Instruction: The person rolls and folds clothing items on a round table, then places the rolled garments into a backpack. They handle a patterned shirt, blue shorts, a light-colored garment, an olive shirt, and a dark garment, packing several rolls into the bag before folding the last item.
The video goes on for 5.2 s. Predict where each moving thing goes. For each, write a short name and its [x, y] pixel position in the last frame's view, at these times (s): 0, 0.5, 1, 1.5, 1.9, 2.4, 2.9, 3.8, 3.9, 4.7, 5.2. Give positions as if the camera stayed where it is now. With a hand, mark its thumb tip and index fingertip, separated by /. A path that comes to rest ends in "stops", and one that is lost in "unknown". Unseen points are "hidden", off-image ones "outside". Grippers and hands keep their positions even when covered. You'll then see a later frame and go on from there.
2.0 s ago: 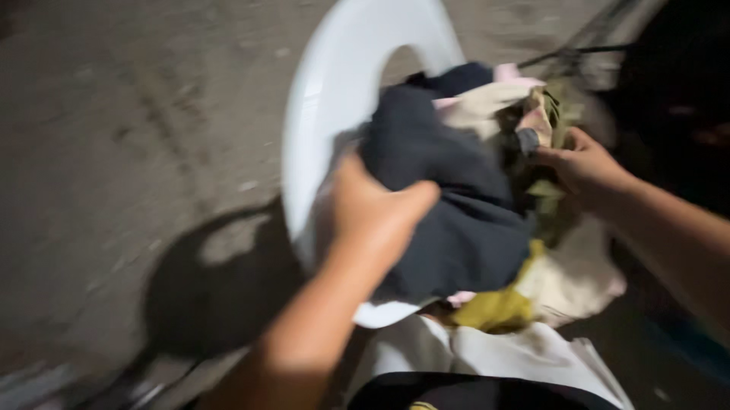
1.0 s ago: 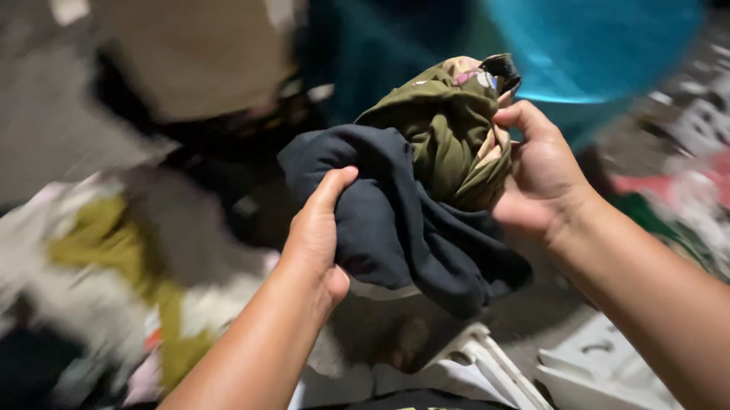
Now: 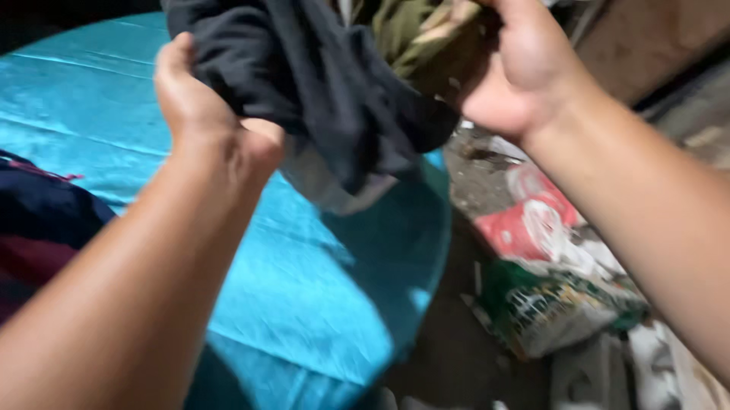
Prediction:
olive green T-shirt: [424, 40] [356, 79] [353, 44] [391, 122] [354, 94] [359, 19] [334, 36] [344, 79] [349, 94] [296, 73] [299, 42]
dark gray clothing bundle: [314, 91] [278, 13] [278, 13] [309, 7] outside outside stops
left hand: [181, 30]/[233, 13] [261, 129]/[263, 135] [387, 110]/[372, 61] [396, 150]/[380, 171] [308, 121]/[309, 127] [378, 4]/outside [289, 114]/[271, 87] [344, 150]/[322, 185] [316, 109]/[326, 161] [238, 35]/[272, 54] outside
right hand: outside [403, 76]/[388, 81] [408, 104]/[411, 112] [335, 52]/[334, 52] outside [351, 19]/[330, 26] outside [379, 67]/[350, 66] [388, 108]/[363, 114] [323, 76]/[292, 66] [321, 75]/[287, 53]

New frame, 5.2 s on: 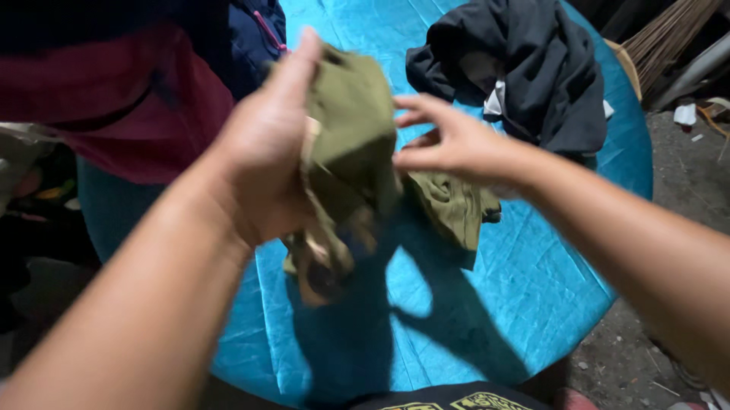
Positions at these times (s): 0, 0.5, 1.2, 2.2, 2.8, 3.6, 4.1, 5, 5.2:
olive green T-shirt: [354, 154] [383, 172] [377, 165] [446, 163] [430, 246] [475, 171] [485, 157] [420, 193] [424, 190]
left hand: [308, 33]/[395, 89] [423, 85]/[447, 121] outside/[238, 37] [250, 194]/[267, 195] [356, 125]/[325, 96] [358, 76]/[311, 31] [339, 197]/[330, 196] [248, 330]/[251, 310] [257, 297]/[256, 265]
right hand: [406, 161]/[400, 116] [417, 164]/[390, 143] [559, 222]/[551, 205] [646, 268]/[613, 255] [571, 194]/[590, 183] [674, 100]/[683, 92] [427, 245]/[420, 226] [650, 332]/[638, 317] [688, 352]/[674, 330]

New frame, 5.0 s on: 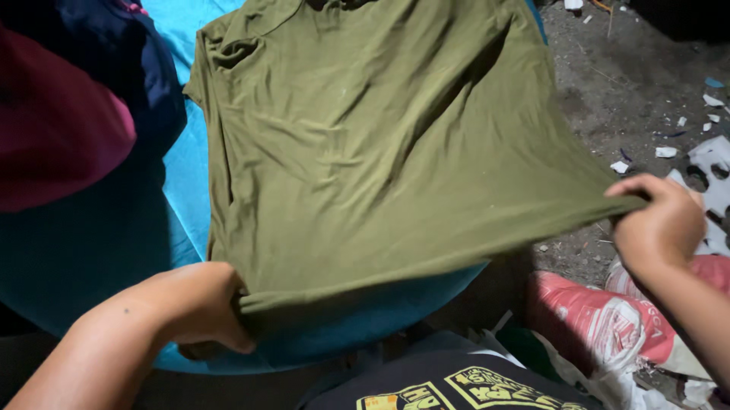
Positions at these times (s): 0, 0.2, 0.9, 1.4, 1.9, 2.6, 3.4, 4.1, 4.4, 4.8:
olive green T-shirt: [376, 154] [381, 149] [390, 107] [381, 111] [378, 124] [401, 166] [372, 181] [369, 182] [370, 154] [386, 148]
left hand: [248, 353]/[245, 332] [246, 317]/[235, 285] [245, 234]/[205, 234] [172, 203]/[166, 204] [217, 243]/[208, 264] [256, 311]/[211, 301] [276, 293]/[242, 267] [249, 268]/[245, 271] [234, 275]/[226, 284] [313, 244]/[280, 193]
right hand: [631, 210]/[616, 200] [667, 216]/[650, 201] [492, 159]/[484, 135] [426, 203]/[418, 202] [509, 178]/[514, 166] [636, 173]/[630, 161] [273, 178]/[278, 156] [269, 127]/[272, 121] [315, 246]/[277, 235] [372, 209]/[362, 202]

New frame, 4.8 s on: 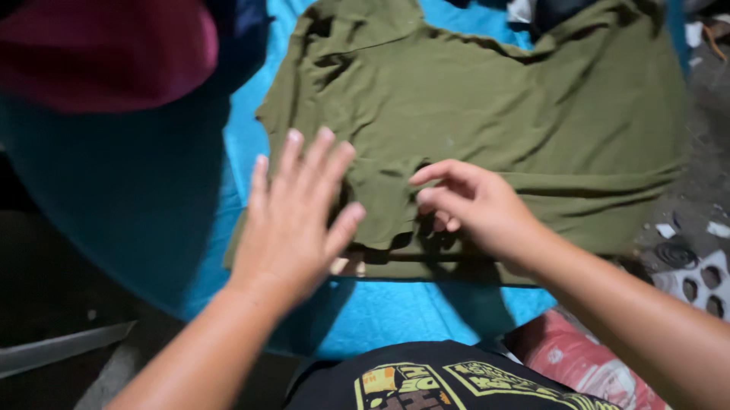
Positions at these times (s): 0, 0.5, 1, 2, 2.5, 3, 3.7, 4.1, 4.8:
olive green T-shirt: [468, 137] [486, 141] [483, 155] [463, 184] [427, 193] [452, 190] [468, 182] [480, 190] [471, 179]
left hand: [355, 213]/[340, 149] [376, 152]/[366, 126] [375, 51]/[331, 0] [301, 187]/[291, 185] [222, 110]/[206, 119] [357, 202]/[344, 194] [407, 171]/[385, 118] [429, 148]/[402, 118] [329, 169]/[310, 137]
right hand: [424, 195]/[413, 185] [686, 126]/[679, 118] [637, 36]/outside [663, 227]/[675, 206] [554, 221]/[556, 201] [407, 270]/[412, 251] [659, 159]/[678, 159] [661, 157]/[622, 170] [636, 100]/[641, 94]

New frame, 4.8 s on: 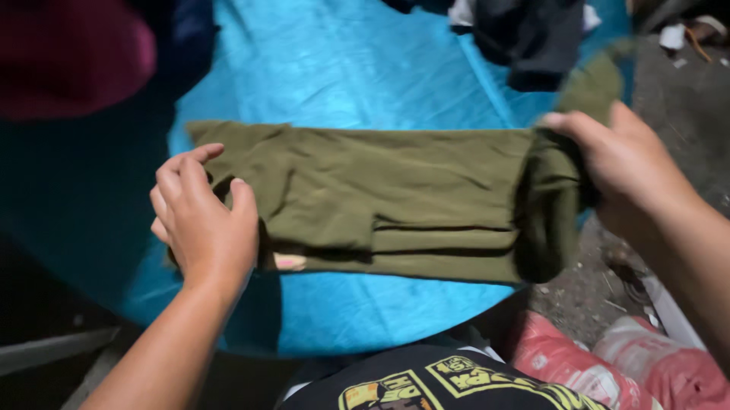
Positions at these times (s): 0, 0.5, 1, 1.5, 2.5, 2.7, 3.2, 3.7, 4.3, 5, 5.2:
olive green T-shirt: [382, 199] [297, 210] [322, 185] [296, 141] [316, 188] [315, 179] [299, 195] [302, 193] [294, 209] [212, 97] outside
left hand: [241, 187]/[221, 153] [205, 202]/[157, 190] [214, 117]/[195, 51] [334, 291]/[331, 227] [302, 315]/[308, 267] [304, 279]/[311, 256] [294, 302]/[290, 250] [302, 242]/[292, 246] [278, 234]/[276, 224] [141, 94]/[166, 70] outside
right hand: [557, 117]/[567, 111] [333, 162]/[356, 109] [408, 211]/[421, 186] [379, 259]/[356, 215] [358, 247]/[357, 261] [355, 247]/[362, 234] [330, 266]/[333, 248] [315, 285]/[288, 234] [292, 211]/[289, 197] [226, 92]/[215, 113] outside

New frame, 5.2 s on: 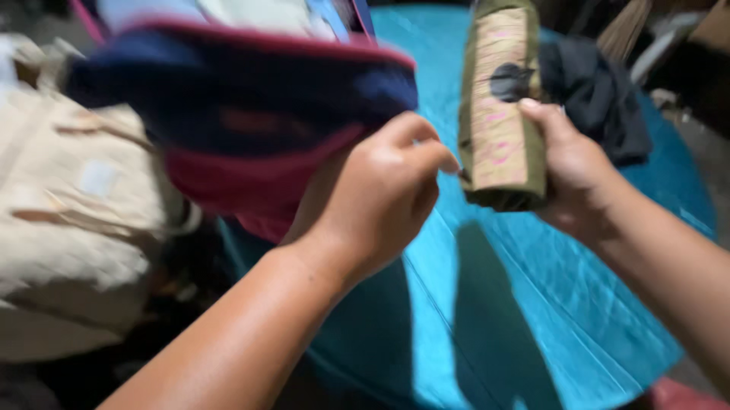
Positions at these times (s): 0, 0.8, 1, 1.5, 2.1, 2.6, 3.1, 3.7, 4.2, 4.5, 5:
olive green T-shirt: [504, 102] [343, 27] [324, 33] [320, 25] [324, 25] outside stops
navy and pink backpack: [251, 114] [286, 151] [252, 184] [258, 219] [308, 239] [335, 200] [364, 220] [305, 211] [298, 219] [227, 182] [227, 182]
rolled pale cream garment: [262, 14] [262, 14] [262, 14] [262, 14] [262, 14] [262, 14] [225, 29] [274, 72] [281, 82] outside [211, 102]
rolled light blue shorts: [154, 11] [154, 11] [154, 11] [154, 11] [154, 11] [189, 6] outside [182, 76] [125, 22] [158, 25] hidden
left hand: [435, 176]/[448, 165] outside outside outside outside outside [261, 68]/outside [264, 5]/[260, 15] [260, 33]/outside [352, 60]/[342, 19] [445, 208]/[443, 181]
right hand: [529, 96]/[479, 111] [354, 22]/[353, 43] [337, 19]/[348, 16] [338, 34]/outside outside outside outside outside outside [384, 22]/[365, 12] [524, 166]/[513, 162]

